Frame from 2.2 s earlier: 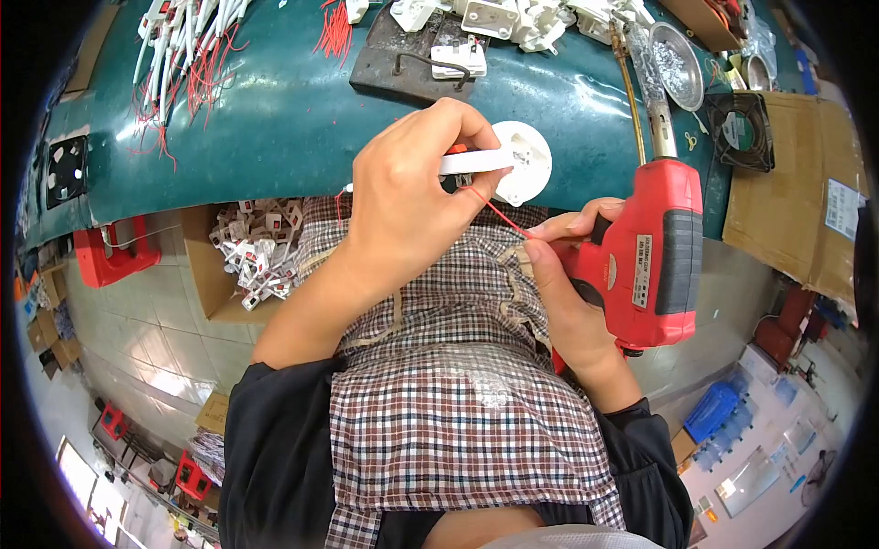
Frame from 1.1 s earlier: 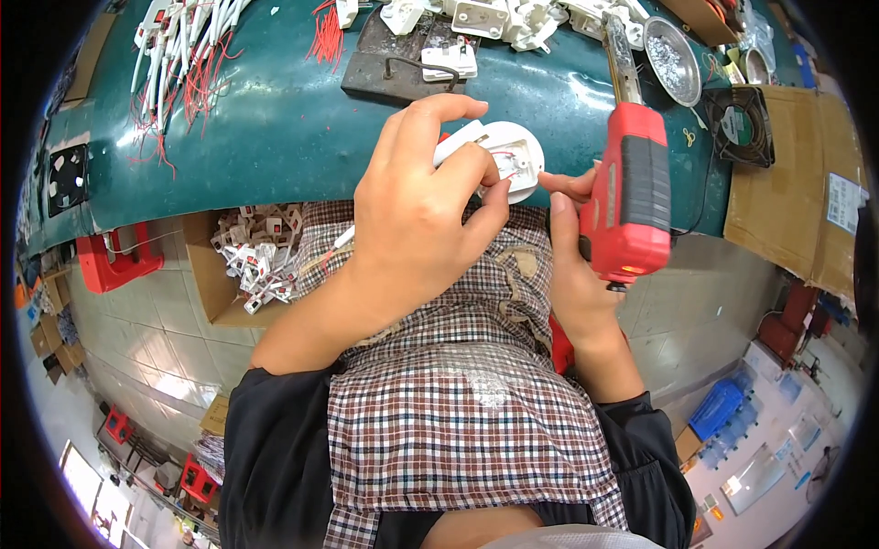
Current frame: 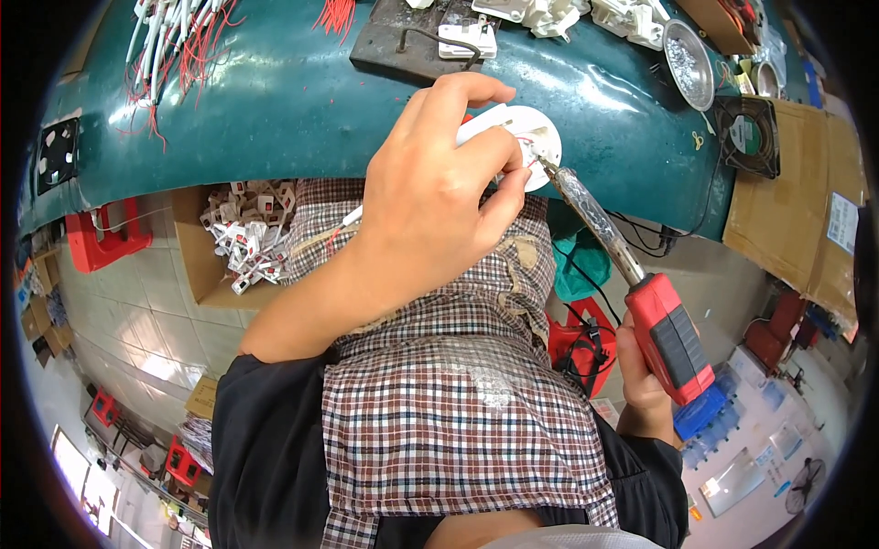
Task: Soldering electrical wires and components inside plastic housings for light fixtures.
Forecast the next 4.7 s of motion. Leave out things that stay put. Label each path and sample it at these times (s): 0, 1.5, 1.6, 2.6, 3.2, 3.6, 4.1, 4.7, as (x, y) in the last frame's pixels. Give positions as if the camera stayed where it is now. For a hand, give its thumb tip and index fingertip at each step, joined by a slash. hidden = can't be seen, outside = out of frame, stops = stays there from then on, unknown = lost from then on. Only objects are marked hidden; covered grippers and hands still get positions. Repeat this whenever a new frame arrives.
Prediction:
red soldering gun: (661, 316) (701, 323) (706, 321) (644, 9) (659, 84) (691, 85) (635, 78) (627, 91)
white lamp housing with stem and red wires: (482, 124) (488, 120) (489, 121) (480, 119) (275, 164) (225, 237) hidden hidden
white plastic plug cover: (530, 150) (532, 149) (533, 149) (520, 155) (329, 185) hidden hidden hidden
white plastic plug cover: hidden hidden hidden (606, 17) (594, 102) (594, 101) (519, 158) (526, 162)
left hand: (511, 172)/(502, 165) (513, 172)/(504, 163) (513, 172)/(505, 163) (517, 183)/(525, 126) (331, 227)/(314, 132) (204, 220)/(186, 181) (489, 206)/(513, 154) (509, 194)/(527, 138)
right hand: (613, 331)/(631, 312) (642, 335)/(653, 318) (649, 333)/(660, 315) (617, 45)/(651, 22) (619, 107)/(658, 92) (614, 99)/(656, 86) (553, 148)/(602, 94) (548, 150)/(597, 100)

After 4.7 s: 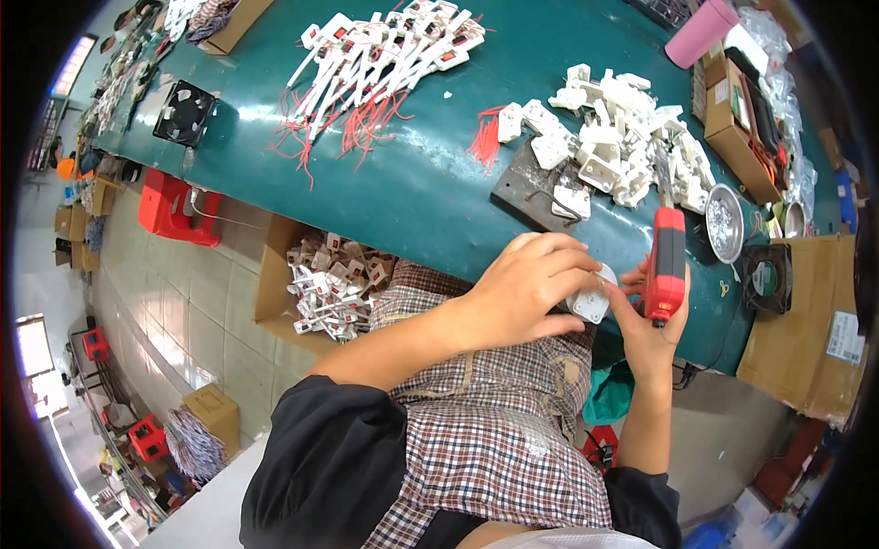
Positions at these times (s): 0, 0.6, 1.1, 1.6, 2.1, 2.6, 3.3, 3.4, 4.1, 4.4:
red soldering gun: (668, 253) (691, 306) (694, 304) (711, 321) (714, 323) (716, 328) (714, 335) (716, 338) (730, 339) (725, 309)
white lamp housing with stem and red wires: hidden hidden hidden hidden hidden hidden hidden hidden (586, 188) (613, 262)
bunch of white lamp housings with red wires: (374, 58) (386, 62) (414, 78) (417, 81) (417, 81) (417, 81) (427, 80) (424, 81) stops
white lamp housing with stem and red wires: hidden hidden (344, 43) (346, 45) (353, 42) (370, 36) hidden hidden hidden hidden
left hand: (573, 320)/(594, 283) (404, 81)/(343, 37) (408, 108)/(376, 64) (335, 66)/(330, 49) (358, 65)/(345, 68) (384, 66)/(368, 67) (449, 80)/(418, 56) (439, 61)/(414, 45) (562, 202)/(579, 195) (589, 282)/(599, 251)
right hand: (605, 292)/(646, 258) (629, 324)/(674, 300) (639, 317)/(673, 296) (663, 326)/(689, 313) (669, 327)/(691, 314) (672, 333)/(693, 319) (670, 339)/(691, 328) (673, 340)/(694, 328) (659, 339)/(688, 317) (643, 320)/(683, 292)

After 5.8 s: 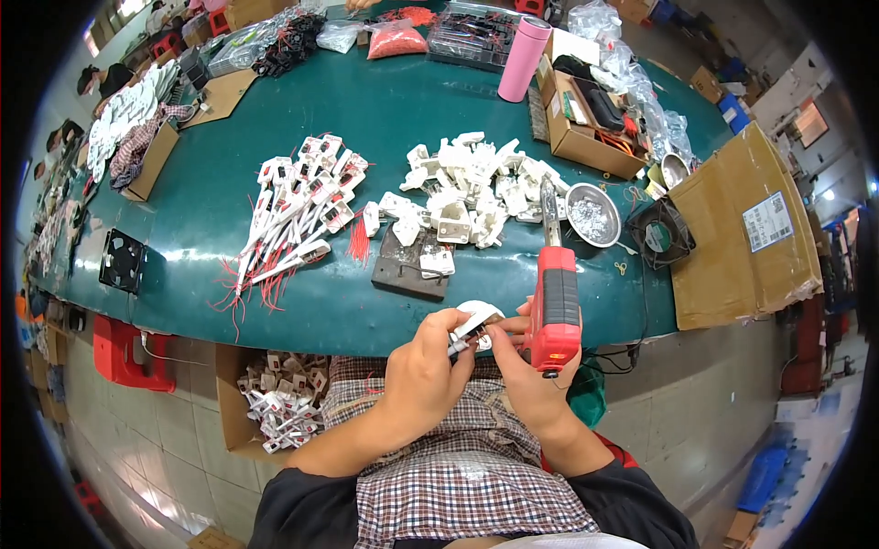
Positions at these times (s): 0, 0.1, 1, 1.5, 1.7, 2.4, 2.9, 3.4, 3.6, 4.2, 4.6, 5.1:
red soldering gun: (556, 294) (561, 293) (567, 300) (561, 300) (558, 301) (576, 295) (590, 309) (613, 354) (615, 378) (606, 404) (601, 404) (596, 406)
white lamp housing with stem and red wires: (470, 327) (472, 327) (457, 331) (446, 333) (440, 334) (377, 286) (196, 162) (435, 323) (449, 334) stops
left hand: (469, 345)/(457, 315) (470, 345)/(459, 315) (482, 347)/(464, 322) (473, 345)/(453, 322) (471, 345)/(451, 323) (406, 284)/(382, 275) (228, 151)/(213, 159) (455, 327)/(437, 316) (462, 335)/(449, 323) stops
right hand: (491, 333)/(529, 305) (490, 335)/(528, 303) (496, 337)/(525, 302) (490, 342)/(521, 305) (488, 344)/(517, 306) (521, 331)/(540, 304) (542, 342)/(554, 312) (569, 404)/(577, 355) (572, 426)/(581, 381) (561, 439)/(565, 418) (559, 438)/(561, 420) (555, 434)/(559, 422)

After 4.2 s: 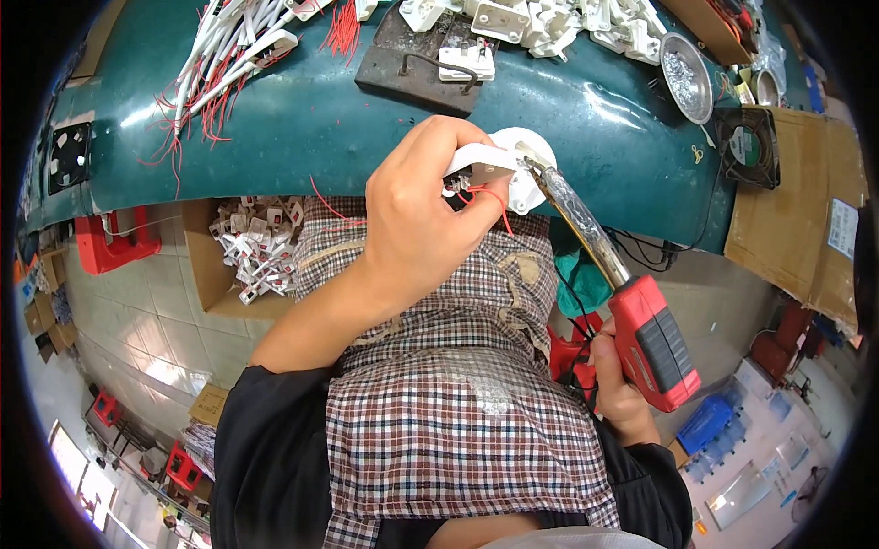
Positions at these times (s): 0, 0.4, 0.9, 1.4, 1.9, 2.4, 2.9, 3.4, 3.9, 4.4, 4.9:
red soldering gun: (647, 325) (643, 324) (638, 326) (647, 326) (639, 327) (692, 325) (653, 240) (680, 208) (667, 179) (579, 181) (580, 187)
white lamp housing with stem and red wires: (478, 165) (475, 167) (475, 168) (476, 168) (476, 169) (479, 166) (479, 166) (482, 164) (474, 148) stops
left hand: (496, 176)/(482, 153) (498, 178)/(482, 156) (498, 179)/(482, 157) (498, 178)/(482, 158) (498, 178)/(484, 159) (499, 178)/(483, 156) (495, 176)/(483, 152) (508, 193)/(503, 145) (504, 191)/(513, 174) (507, 188)/(493, 177) (494, 191)/(483, 180)
right hand: (583, 347)/(596, 323) (581, 346)/(591, 325) (580, 341)/(589, 330) (586, 344)/(597, 323) (580, 342)/(588, 328) (619, 332)/(628, 315) (487, 266)/(561, 201) (541, 215)/(595, 177) (546, 191)/(590, 165) (524, 207)/(575, 176) (514, 206)/(581, 177)

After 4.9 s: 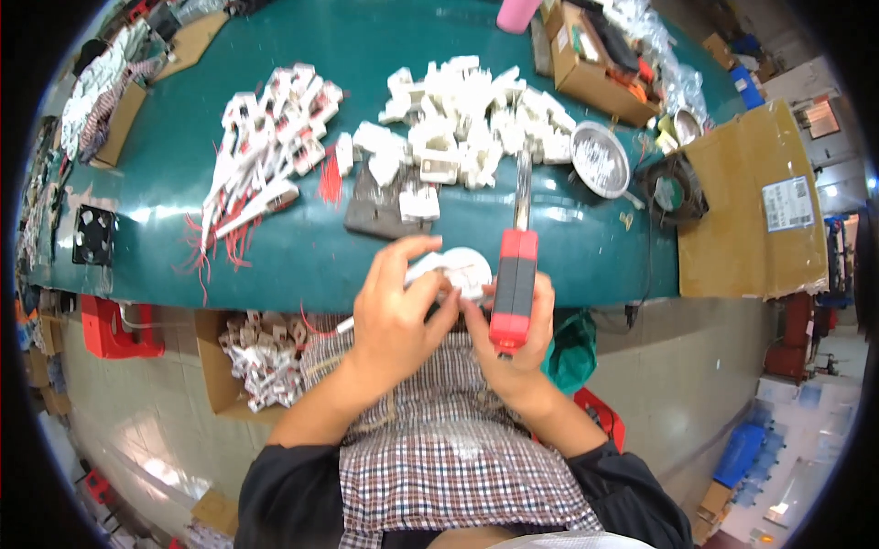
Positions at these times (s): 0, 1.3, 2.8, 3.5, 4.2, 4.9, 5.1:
red soldering gun: (515, 277) (621, 365) (621, 366) (652, 352) (639, 366) (630, 366) (629, 365)
left hand: (449, 294)/(439, 287) (460, 289)/(455, 285) stops
right hand: (469, 303)/(511, 270) (577, 400)/(581, 379) (578, 402)/(582, 382) (601, 377)/(606, 368) (591, 397)/(597, 376) (584, 397)/(591, 380) (584, 397)/(591, 379)

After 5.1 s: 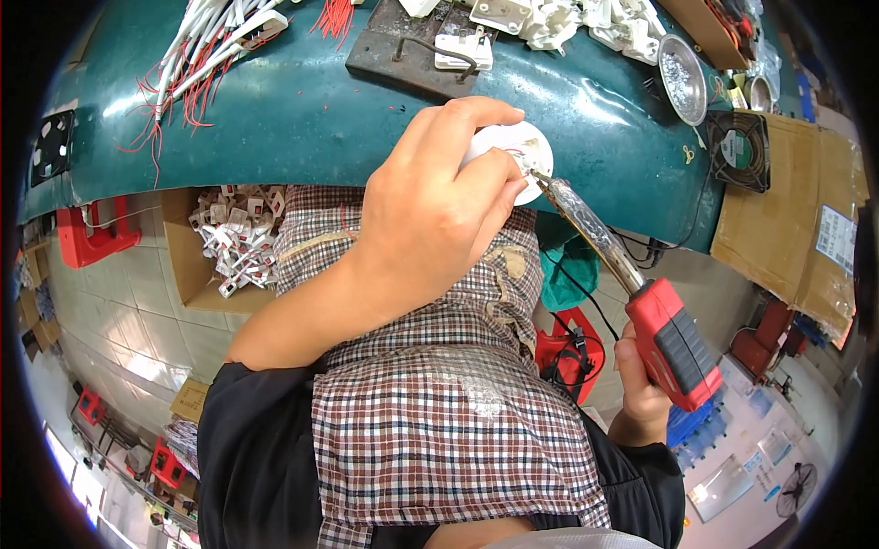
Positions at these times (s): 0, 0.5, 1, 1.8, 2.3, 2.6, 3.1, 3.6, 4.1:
red soldering gun: (668, 327) (664, 329) (665, 330) (663, 327) (721, 289) (693, 85) (618, 63) (656, 124) (599, 112)
white lamp housing with stem and red wires: (483, 140) (485, 140) (481, 141) (487, 140) (483, 140) (482, 137) (481, 141) (479, 133) (480, 172)
white plastic plug cover: hidden hidden hidden hidden hidden hidden (578, 70) (566, 135) (552, 133)
right hand: (610, 345)/(624, 329) (611, 344)/(623, 329) (611, 344)/(622, 330) (609, 346)/(622, 331) (662, 293)/(674, 275) (620, 104)/(657, 82) (577, 93)/(627, 61) (596, 143)/(646, 122) (563, 137)/(613, 113)

